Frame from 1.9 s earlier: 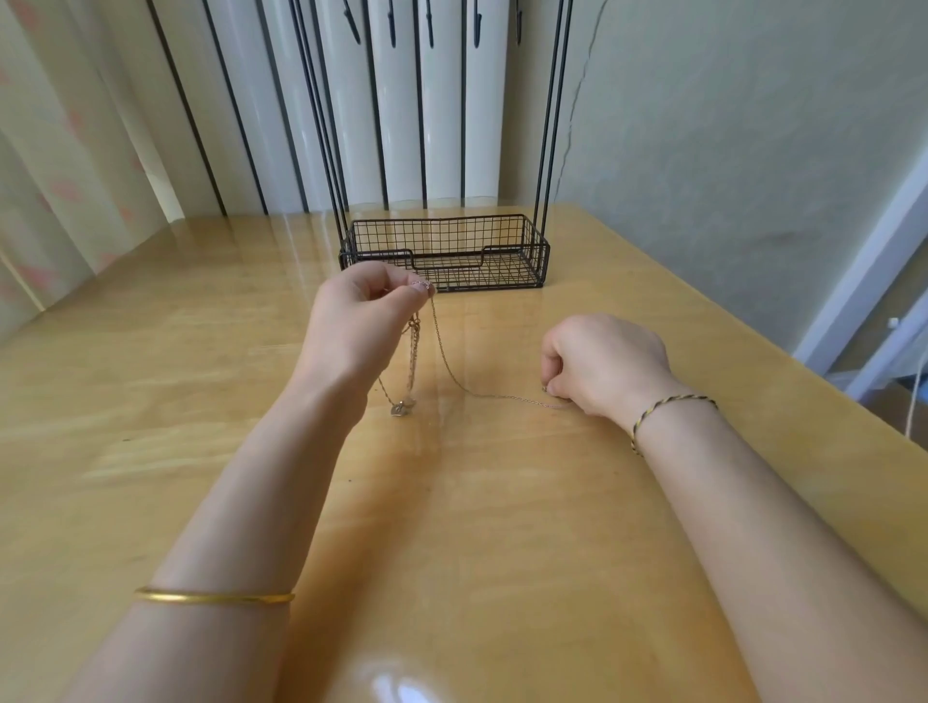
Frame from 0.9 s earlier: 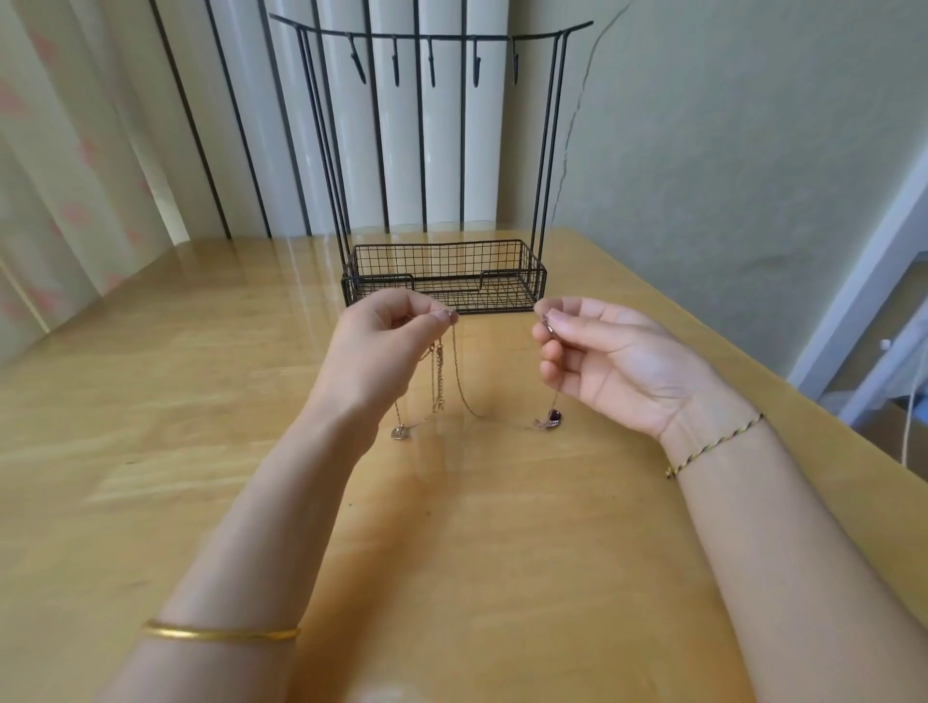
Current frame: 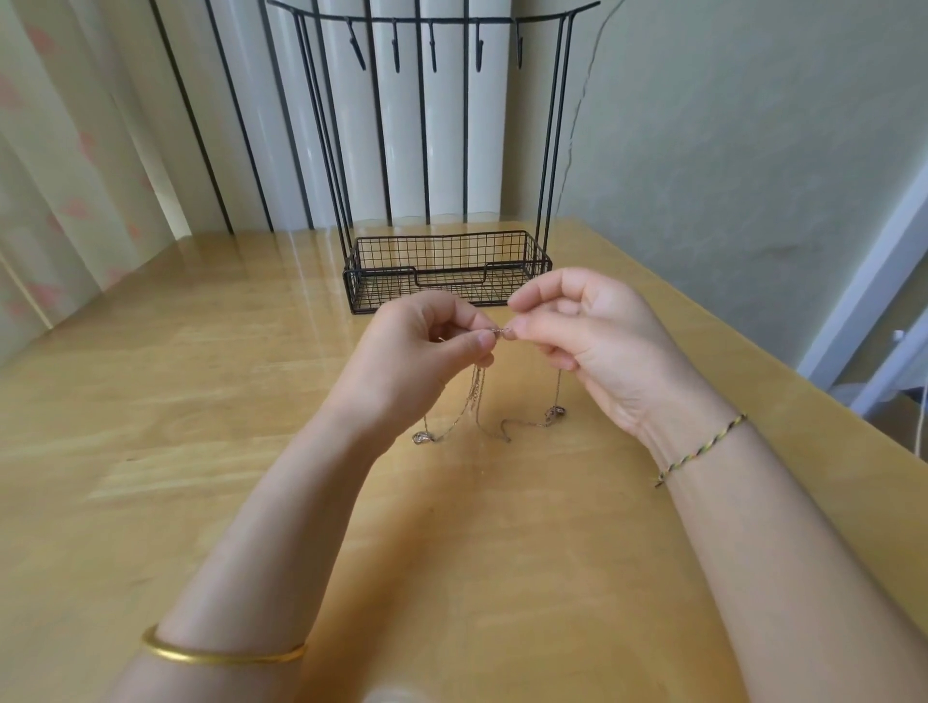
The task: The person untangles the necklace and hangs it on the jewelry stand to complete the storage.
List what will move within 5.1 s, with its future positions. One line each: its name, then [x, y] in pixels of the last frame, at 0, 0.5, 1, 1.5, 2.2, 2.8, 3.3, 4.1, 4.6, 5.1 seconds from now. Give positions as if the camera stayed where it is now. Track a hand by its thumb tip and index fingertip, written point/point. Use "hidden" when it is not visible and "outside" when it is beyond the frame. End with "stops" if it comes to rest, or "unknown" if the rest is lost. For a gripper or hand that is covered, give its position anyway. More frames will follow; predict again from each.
thin necklace with purple pendant: [539, 420] [541, 422] [539, 422] [527, 423] [509, 425] [531, 389] [524, 393] [535, 384] stops
chain necklace with round silver pendant: [450, 413] [454, 426] [452, 430] [415, 417] [405, 407] [429, 411] [437, 412] [429, 402] stops
left hand: [491, 334]/[492, 341] [492, 345]/[494, 359] [479, 355]/[481, 368] [430, 328]/[431, 343] [398, 306]/[409, 312] [442, 329]/[444, 342] [476, 345]/[472, 337] [427, 319]/[427, 326] [415, 315]/[421, 324] [418, 315]/[421, 321]
right hand: [508, 326]/[512, 305] [508, 315]/[506, 316] [518, 306]/[511, 310] [517, 338]/[503, 345] [433, 323]/[429, 363] [497, 275]/[496, 297] [480, 277]/[482, 307] [493, 298]/[498, 320] [481, 290]/[476, 313] [457, 306]/[454, 308]

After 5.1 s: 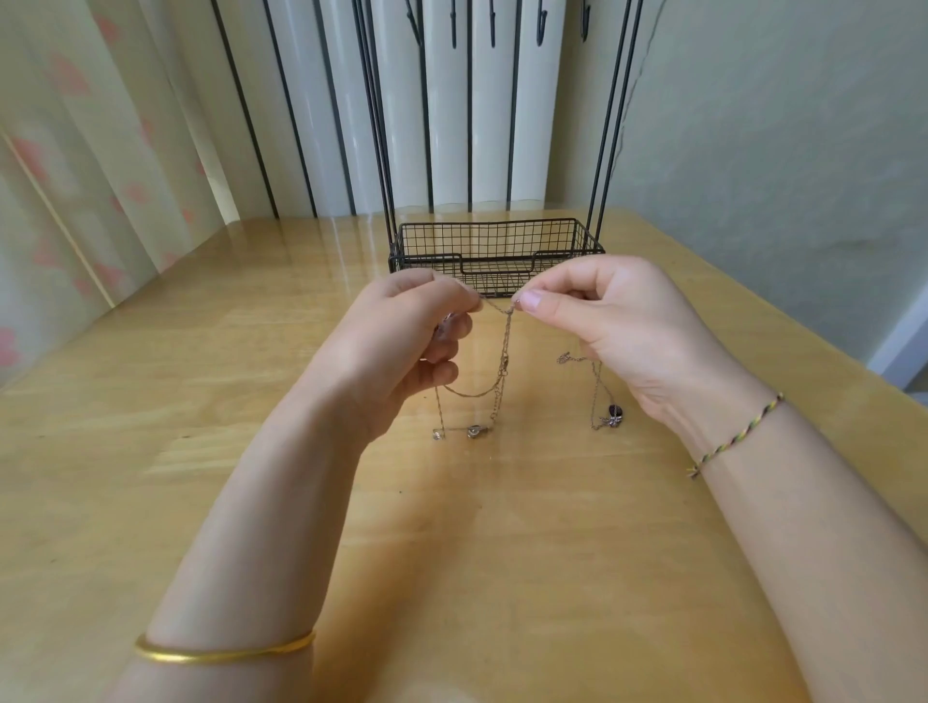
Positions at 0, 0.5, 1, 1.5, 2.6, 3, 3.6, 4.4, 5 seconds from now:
thin necklace with purple pendant: [599, 381] [597, 381] [592, 389] [586, 400] [586, 406] [581, 407] [578, 390] [582, 385] [574, 383]
left hand: [474, 303]/[478, 309] [501, 301]/[506, 316] [496, 293]/[498, 316] [491, 287]/[493, 315] [500, 303]/[501, 307] [492, 304]/[487, 304] [518, 302]/[519, 304] [446, 290]/[451, 278] [442, 258]/[465, 302]
right hand: [516, 295]/[513, 297] [514, 285]/[516, 288] [521, 294]/[504, 298] [512, 295]/[504, 299] [514, 302]/[513, 306] [512, 304]/[509, 309] [529, 285]/[524, 288] [544, 291]/[545, 289] [548, 306]/[547, 308]

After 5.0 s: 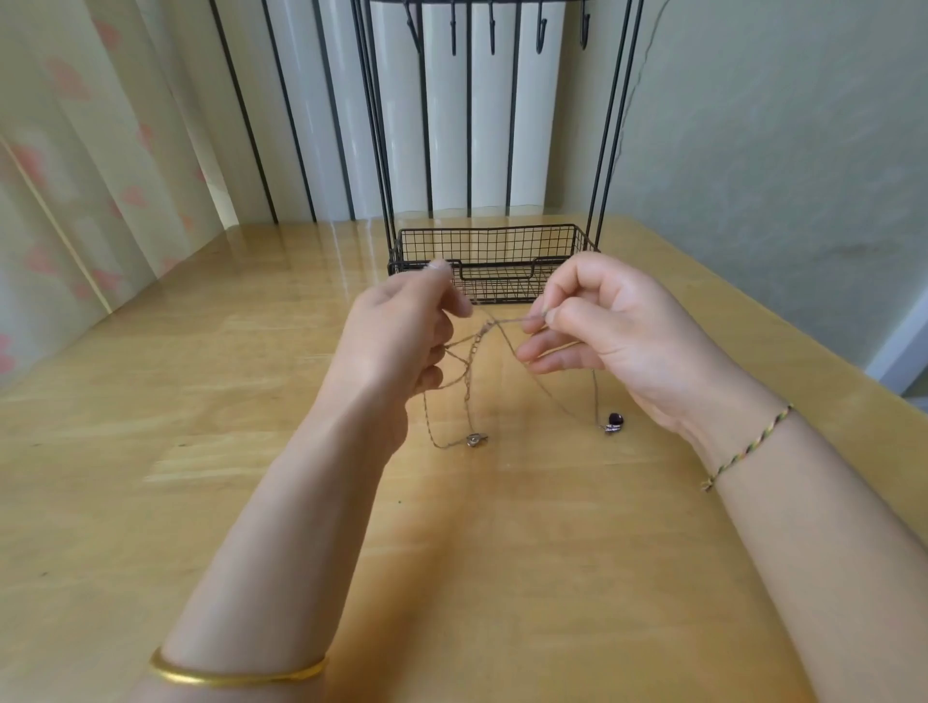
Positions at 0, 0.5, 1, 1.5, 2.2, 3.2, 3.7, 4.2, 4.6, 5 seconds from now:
thin necklace with purple pendant: [574, 391] [563, 379] [563, 385] [578, 396] [578, 400] [555, 427] [542, 436] stops
chain necklace with round silver pendant: [464, 391] [469, 391] [472, 393] [495, 406] [514, 409] [507, 421] [497, 439] [501, 433] [490, 417] [484, 418]
left hand: [442, 265]/[465, 310] [407, 231]/[463, 259] [424, 236]/[448, 257] [470, 312]/[461, 260] [449, 322]/[453, 265] [422, 325]/[440, 224] [420, 342]/[442, 245] [424, 366]/[457, 270] [416, 363]/[439, 261] [430, 352]/[436, 251]
right hand: [548, 314]/[547, 316] [561, 312]/[579, 302] [569, 301]/[579, 293] [611, 324]/[609, 301] [615, 344]/[608, 321] [616, 401]/[574, 344] [580, 445]/[536, 392] [602, 358]/[556, 323] [576, 332]/[546, 291] [567, 356]/[539, 360]

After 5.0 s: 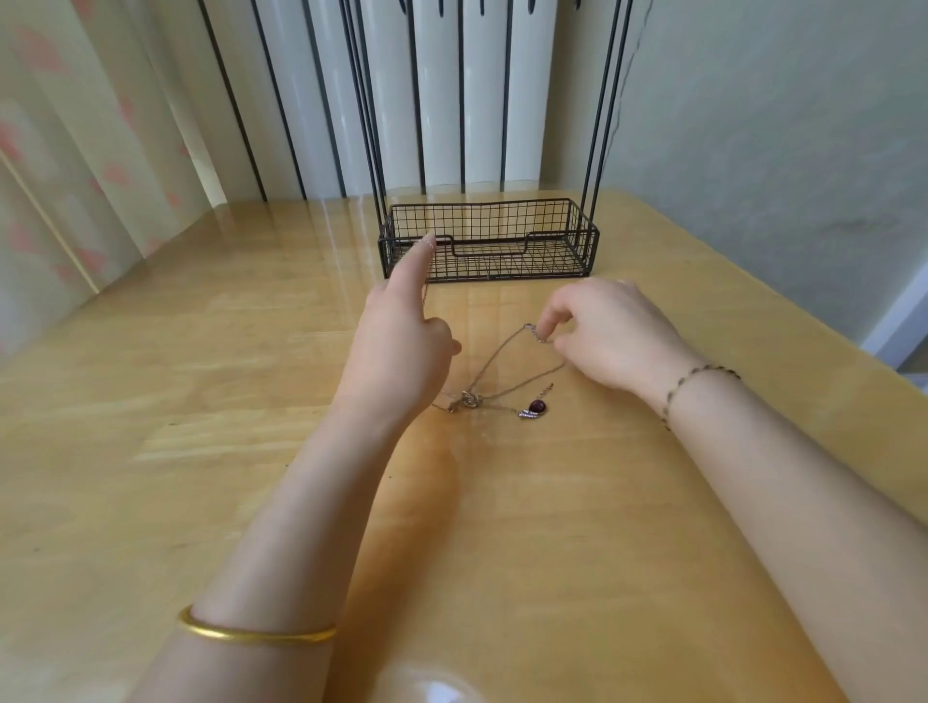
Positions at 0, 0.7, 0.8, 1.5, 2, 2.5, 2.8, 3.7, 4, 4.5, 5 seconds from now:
thin necklace with purple pendant: [531, 410] [522, 298] [517, 300] [501, 370] [508, 362] [579, 299] [613, 297] [575, 356] [578, 283] [606, 226] [669, 267]
chain necklace with round silver pendant: [476, 394] [474, 396] [472, 396] [471, 396] [471, 397] [498, 385] [493, 384] [482, 394] [486, 388] [488, 388] [478, 388]
left hand: [420, 328]/[424, 224] [411, 300]/[410, 217] [408, 302]/[410, 219] [374, 320]/[413, 296] [335, 328]/[367, 313] [463, 370]/[477, 379] [441, 367]/[458, 356] [416, 345]/[420, 331] [440, 359]/[479, 362] [460, 354]/[462, 337] [488, 373]/[489, 368]
right hand: [559, 331]/[531, 335] [531, 277]/[540, 275] [534, 269]/[544, 270] [544, 306]/[527, 322] [552, 346]/[577, 378] [585, 248]/[618, 282] [607, 250]/[632, 278] [548, 310]/[589, 344] [554, 213]/[581, 256] [634, 149]/[643, 191] [740, 209]/[734, 236]

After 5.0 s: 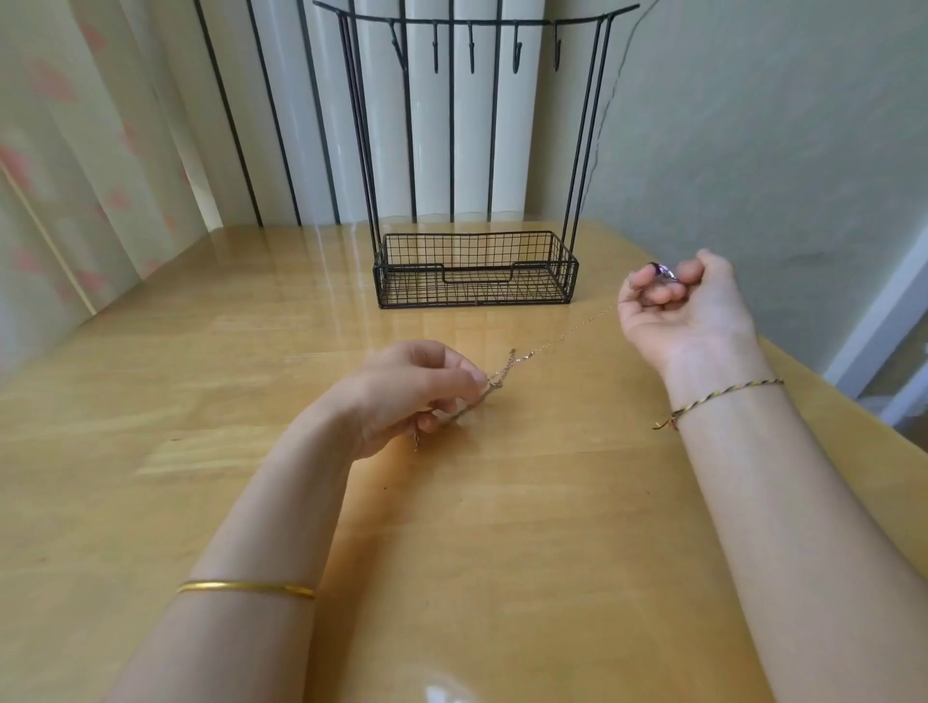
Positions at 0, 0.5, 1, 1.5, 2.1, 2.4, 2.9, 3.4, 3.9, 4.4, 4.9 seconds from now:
thin necklace with purple pendant: [638, 297] [603, 360] [525, 373] [597, 318] [658, 311] [672, 317] [613, 378] [661, 382] [618, 360] [619, 355] [551, 430]
chain necklace with round silver pendant: [467, 406] [458, 409] [456, 405] [491, 377] [499, 360] [483, 350] [473, 403] [456, 399] [322, 406] [355, 410] [322, 403]
left hand: [476, 392]/[477, 387] [469, 362]/[482, 381] [466, 338]/[486, 349] [459, 409]/[482, 392] [439, 378]/[450, 351] [408, 370]/[432, 340] [379, 374]/[435, 354] [328, 352]/[367, 337] [453, 372]/[477, 361] [531, 399]/[531, 404] [498, 378]/[508, 366]
right hand: [697, 248]/[692, 273] [604, 294]/[603, 334] [509, 385]/[530, 399] [609, 285]/[607, 298] [684, 279]/[680, 287] [695, 294]/[690, 301] [626, 340]/[627, 379] [657, 318]/[639, 345] [621, 313]/[610, 336] [623, 310]/[623, 331] [555, 386]/[596, 412]

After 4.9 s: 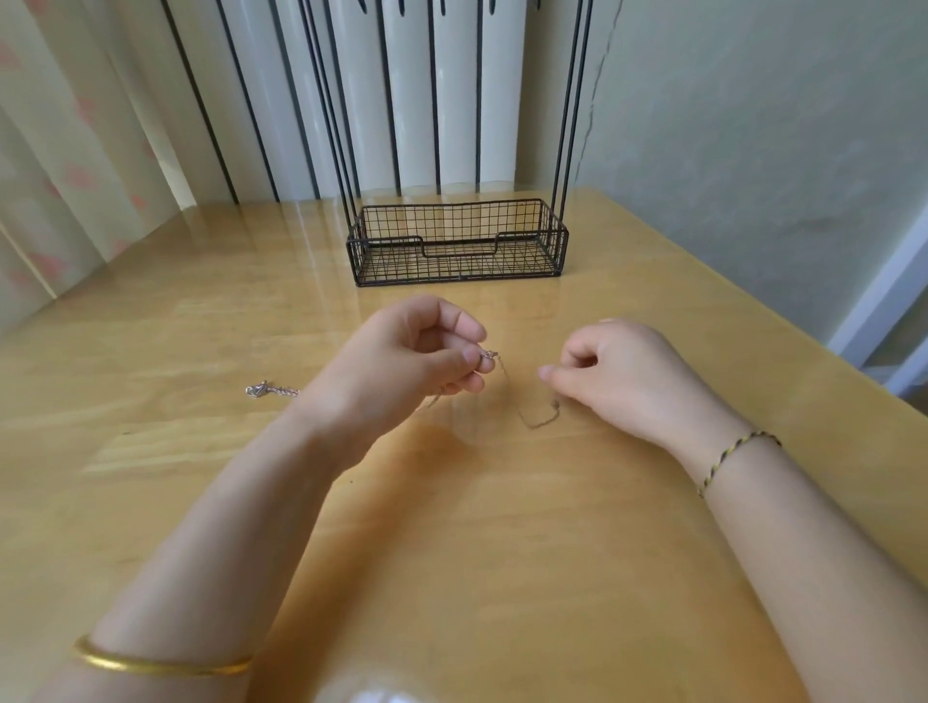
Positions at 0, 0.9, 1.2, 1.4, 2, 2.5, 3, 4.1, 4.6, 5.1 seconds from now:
thin necklace with purple pendant: [534, 413] [513, 393] [524, 396] [534, 403] [523, 404] [529, 411] [525, 400] [555, 406] [545, 410] [545, 410]
left hand: [474, 357]/[484, 345] [475, 346]/[477, 315] [480, 341]/[479, 317] [479, 338]/[484, 331] [485, 332]/[486, 335] [479, 339]/[487, 339] [484, 331]/[503, 323] [481, 324]/[489, 278] [478, 308]/[467, 265] [473, 309]/[456, 266]
right hand: [539, 365]/[583, 392] [479, 355]/[486, 337] [494, 338]/[490, 338] [495, 335]/[485, 342] [485, 333]/[481, 355] [489, 345]/[482, 357] [489, 339]/[484, 344] [549, 359]/[531, 354] [471, 345]/[471, 345] [461, 344]/[467, 342]

